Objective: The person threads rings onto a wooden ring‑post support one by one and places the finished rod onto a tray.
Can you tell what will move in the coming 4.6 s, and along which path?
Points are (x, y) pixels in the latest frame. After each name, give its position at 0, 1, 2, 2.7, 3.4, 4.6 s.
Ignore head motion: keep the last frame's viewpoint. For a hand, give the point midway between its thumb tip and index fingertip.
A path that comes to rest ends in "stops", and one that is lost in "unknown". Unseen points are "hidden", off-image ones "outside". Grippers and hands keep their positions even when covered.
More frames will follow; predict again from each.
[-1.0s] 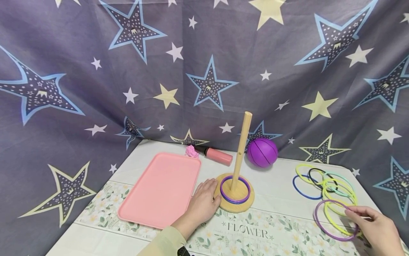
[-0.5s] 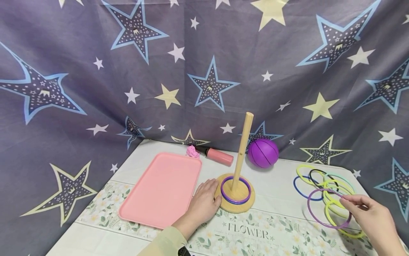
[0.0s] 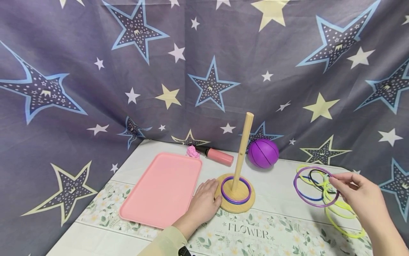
purple ring: (316, 187) (286, 141) (256, 123) (250, 133) (247, 149) (239, 172)
right hand: (322, 178) (293, 132) (263, 115) (257, 128) (252, 144) (245, 166)

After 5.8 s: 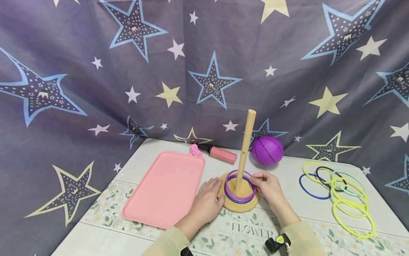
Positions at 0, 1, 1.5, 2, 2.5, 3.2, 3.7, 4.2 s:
right hand: (246, 177) (245, 180) (245, 179) (245, 179) (247, 177) (275, 176) (306, 181) (337, 192)

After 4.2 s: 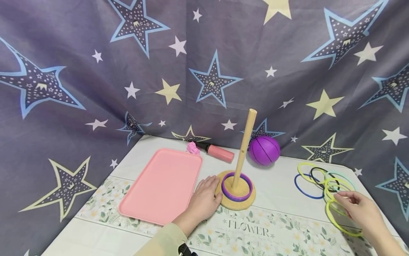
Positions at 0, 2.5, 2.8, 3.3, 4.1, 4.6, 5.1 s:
neon yellow ring: (346, 218) hidden (342, 214) (331, 195) (308, 164) (296, 145) (277, 131)

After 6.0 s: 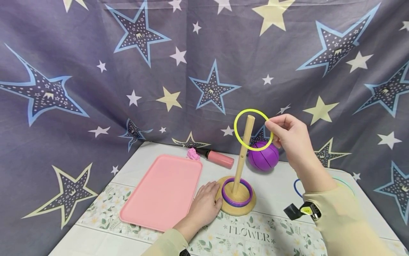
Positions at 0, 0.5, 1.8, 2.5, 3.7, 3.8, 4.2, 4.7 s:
neon yellow ring: (254, 130) (250, 136) (245, 152) (242, 168) (238, 187) stops
right hand: (261, 123) (258, 129) (251, 147) (248, 161) (244, 179) stops

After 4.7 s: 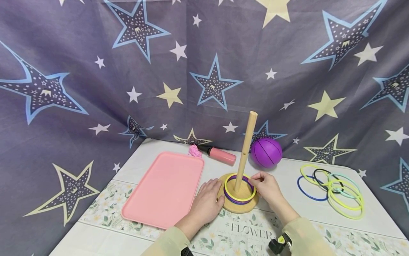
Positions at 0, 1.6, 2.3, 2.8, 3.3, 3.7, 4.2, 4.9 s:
right hand: (245, 180) (261, 175) (286, 174) (311, 179) (334, 182) (345, 187) (356, 195) (358, 199)

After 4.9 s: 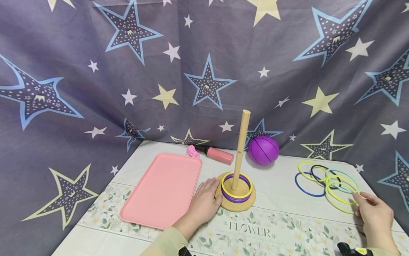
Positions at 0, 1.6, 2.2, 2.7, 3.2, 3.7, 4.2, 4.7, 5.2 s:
neon yellow ring: (343, 197) (338, 197) (339, 195) (341, 189) (340, 188) (335, 183) (329, 177) (321, 171) (311, 159)
right hand: (356, 194) (349, 197) (348, 196) (348, 193) (345, 185) (341, 179) (335, 172) (326, 165) (317, 151)

